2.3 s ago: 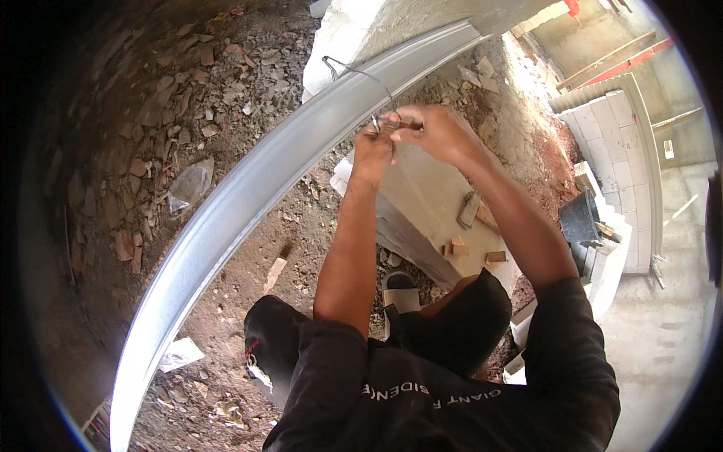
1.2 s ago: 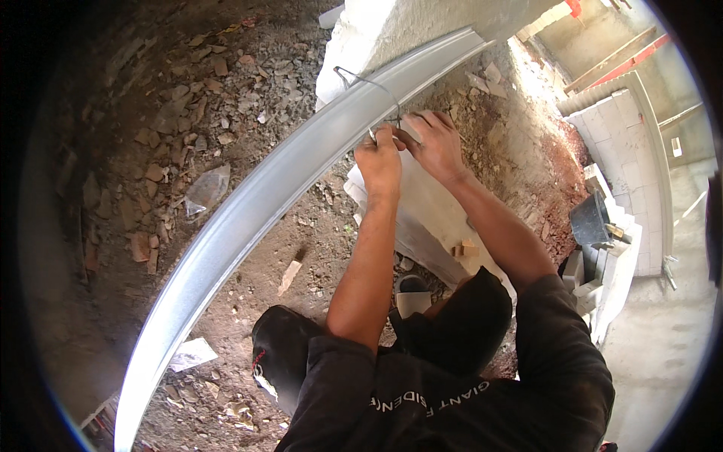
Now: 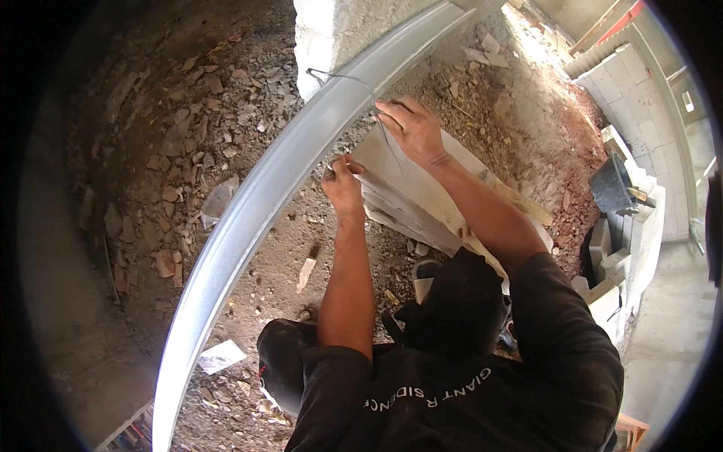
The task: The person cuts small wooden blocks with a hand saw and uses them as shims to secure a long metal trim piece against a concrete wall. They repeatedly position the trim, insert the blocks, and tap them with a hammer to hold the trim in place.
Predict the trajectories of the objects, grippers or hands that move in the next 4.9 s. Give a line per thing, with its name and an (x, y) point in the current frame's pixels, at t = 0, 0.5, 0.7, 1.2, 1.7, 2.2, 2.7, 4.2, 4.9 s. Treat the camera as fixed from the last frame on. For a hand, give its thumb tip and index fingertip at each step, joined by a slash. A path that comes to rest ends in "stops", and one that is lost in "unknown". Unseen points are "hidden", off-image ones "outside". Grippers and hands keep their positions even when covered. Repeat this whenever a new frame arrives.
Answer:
split wooden shim blocks: (465, 233) (465, 233) (465, 233) (465, 233) (465, 233) (465, 233) (465, 233) (477, 219) (455, 195)
metal nail: (330, 169) (337, 161) (340, 157) (346, 158) (376, 161) (392, 169) (425, 159) (441, 363) hidden
left hand: (340, 157)/(352, 158) (346, 144)/(359, 148) (353, 141)/(362, 143) (362, 147)/(371, 150) (392, 152)/(397, 163) (407, 163)/(407, 176) (445, 146)/(458, 162) (525, 411)/(566, 366) (458, 189)/(455, 194)
right hand: (382, 119)/(381, 105) (534, 161)/(511, 150) (544, 389)/(510, 379) (546, 387)/(527, 378) (507, 201)/(513, 182) (497, 215)/(496, 199) (503, 213)/(501, 196) (475, 226)/(478, 214) (476, 219)/(480, 200)

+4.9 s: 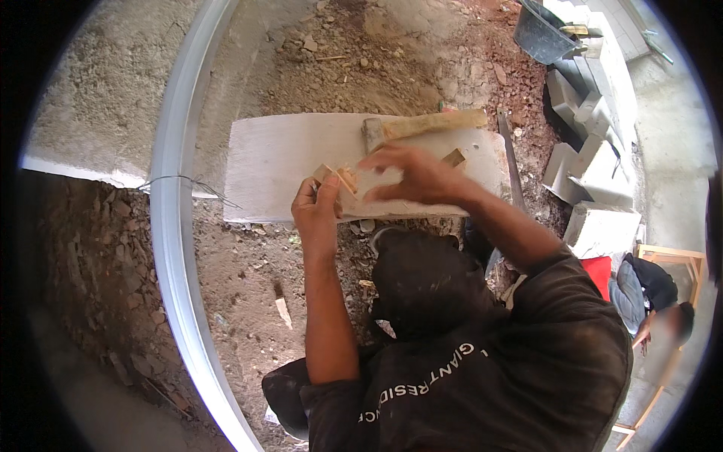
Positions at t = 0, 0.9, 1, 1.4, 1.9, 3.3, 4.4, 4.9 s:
wooden-handled hammer: (416, 125) (416, 125) (416, 125) (416, 125) (403, 128) outside outside outside
split wooden shim blocks: (337, 181) (309, 184) (309, 184) (286, 191) (299, 188) outside outside outside
small wooden block: (453, 159) (453, 167) (434, 164) (322, 169) (323, 166) hidden hidden hidden
metal nail: hidden hidden (292, 193) (266, 202) hidden hidden hidden hidden
left hand: (331, 176)/(336, 180) (295, 176)/(304, 175) (299, 176)/(306, 177) (273, 184)/(281, 187) (284, 185)/(293, 185) outside outside outside
right hand: (372, 194)/(368, 167) (454, 171)/(460, 167) (434, 168)/(440, 165) (322, 167)/(331, 157) (421, 134)/(412, 110) (428, 431)/(410, 397) outside outside

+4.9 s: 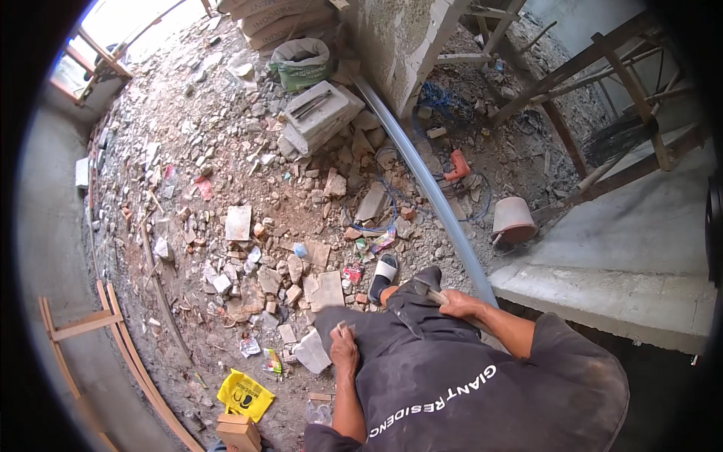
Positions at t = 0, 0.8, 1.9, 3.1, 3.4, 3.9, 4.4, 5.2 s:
wooden-handled hammer: (443, 299) (370, 222) (386, 176) (388, 161) (388, 168) (383, 180) (383, 174) hidden
split wooden shim blocks: (343, 329) (287, 191) (359, 82) (335, 104) (333, 103) (333, 103) (333, 103) hidden
left hand: (352, 331)/(345, 328) (293, 201)/(287, 199) (356, 89)/(350, 100) (330, 105)/(325, 104) (321, 95)/(319, 97) (315, 92)/(314, 92) (311, 92)/(307, 94) (399, 91)/(399, 92)
right hand: (443, 310)/(443, 303) (372, 254)/(382, 253) (368, 190)/(369, 202) (380, 177)/(389, 175) (382, 183)/(391, 181) (379, 193)/(386, 193) (382, 190)/(385, 192) (414, 94)/(420, 96)

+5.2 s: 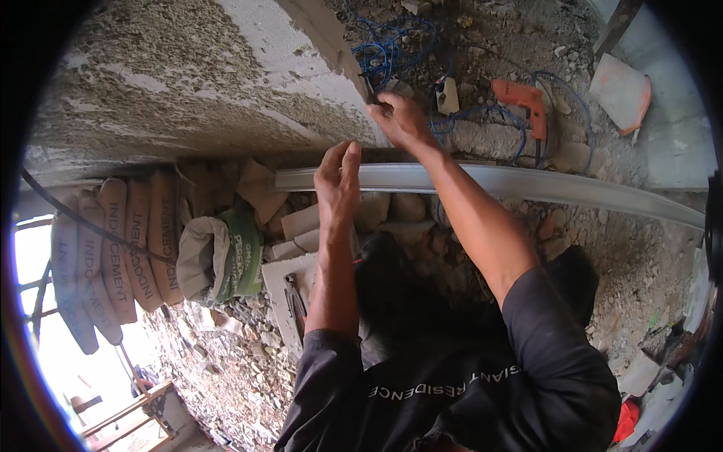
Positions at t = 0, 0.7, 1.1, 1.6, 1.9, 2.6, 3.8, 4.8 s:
wooden-handled hammer: hidden hidden hidden hidden hidden hidden (446, 229) (418, 119)
thin tie wire: (373, 97) (371, 109) (362, 98) (361, 102) (361, 102) (354, 96) (357, 101) (360, 100)
left hand: (352, 148)/(352, 145) (367, 114)/(365, 111) (363, 111)/(360, 115) (359, 111)/(356, 114) (363, 112)/(359, 117) (355, 108)/(360, 115) (356, 115)/(361, 124) (361, 113)/(362, 119)
right hand: (368, 109)/(376, 96) (367, 102)/(370, 104) (367, 97)/(367, 100) (368, 98)/(368, 100) (365, 104)/(366, 107) (376, 110)/(376, 112) (461, 246)/(467, 226) (403, 115)/(386, 131)

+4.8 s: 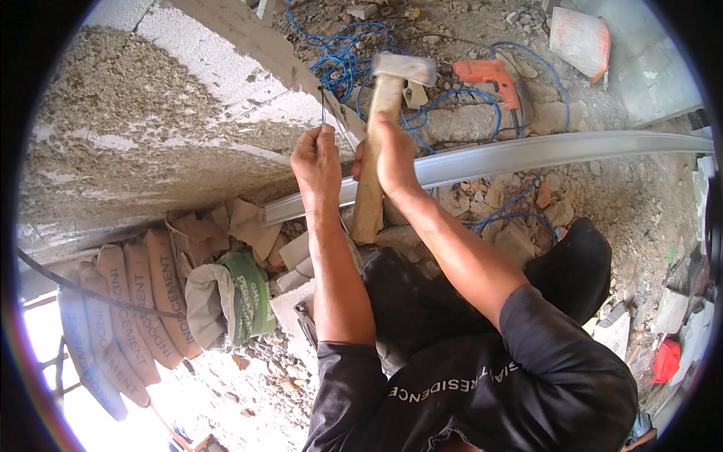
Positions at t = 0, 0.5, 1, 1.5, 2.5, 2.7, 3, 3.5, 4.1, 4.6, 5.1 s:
long silver metal trim: (486, 159) (486, 159) (486, 159) (465, 168) (448, 109) (434, 110) (409, 113) (430, 106) (410, 116) (381, 124) (363, 126)
wooden-handled hammer: (384, 119) (430, 233) (454, 234) stops
thin tie wire: (323, 115) (322, 118) (322, 128) (322, 135) (328, 136) (325, 139) (329, 134) (333, 129) (328, 137) (320, 143) (318, 144)
left hand: (327, 129)/(330, 134) (325, 134)/(331, 136) (327, 140)/(335, 145) (329, 146)/(337, 155) (336, 150)/(342, 164) (328, 151)/(333, 153) (331, 146)/(340, 145) (333, 144)/(341, 143) (332, 148)/(341, 151) (340, 140)/(352, 143) (343, 133)/(358, 132)
right hand: (368, 119)/(357, 140) (439, 244)/(450, 238) (465, 187)/(464, 193) (463, 172)/(465, 171) (474, 105)/(478, 98) (473, 105)/(478, 98) (467, 119)/(468, 103) (364, 141)/(360, 130) (351, 164)/(349, 170) (402, 258)/(409, 260) (346, 284)/(329, 270)

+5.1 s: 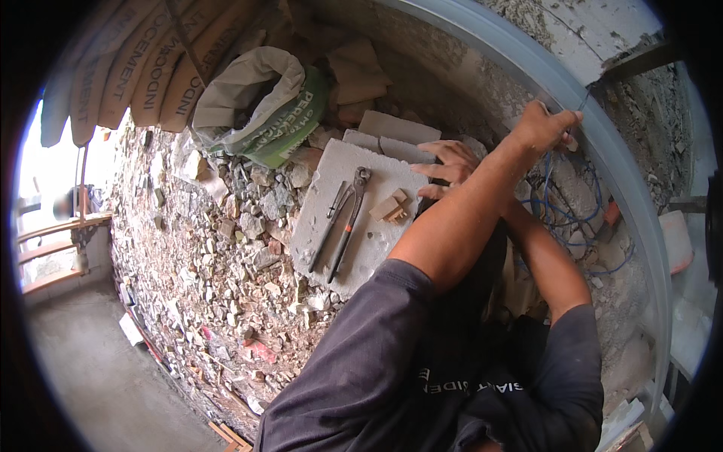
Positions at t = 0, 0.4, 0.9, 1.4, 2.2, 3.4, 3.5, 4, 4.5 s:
long silver metal trim: (593, 130) (597, 135) (591, 133) (591, 136) (584, 138) (572, 110) (570, 104) (586, 120) (588, 128)
split wooden shim blocks: (389, 207) (390, 207) (596, 176) (570, 53) (561, 54) (575, 91) (564, 98) (567, 110) (566, 101)
thin tie wire: (583, 105) (582, 107) (577, 104) (579, 106) (568, 124) (571, 141) hidden hidden hidden
left hand: (579, 115)/(572, 123) (574, 116)/(566, 124) (569, 119)/(562, 122) (576, 119)/(567, 123) (569, 116)/(560, 117) (549, 91)/(561, 116) (539, 84)/(560, 114) (546, 90)/(557, 116) (545, 92)/(557, 117)
right hand: (427, 197)/(423, 171) (392, 215)/(389, 195) (594, 191)/(598, 169) (572, 60)/(572, 37) (560, 59)/(563, 41) (580, 113)/(586, 97) (574, 122)/(578, 105) (568, 122)/(574, 111) (572, 109)/(576, 102)

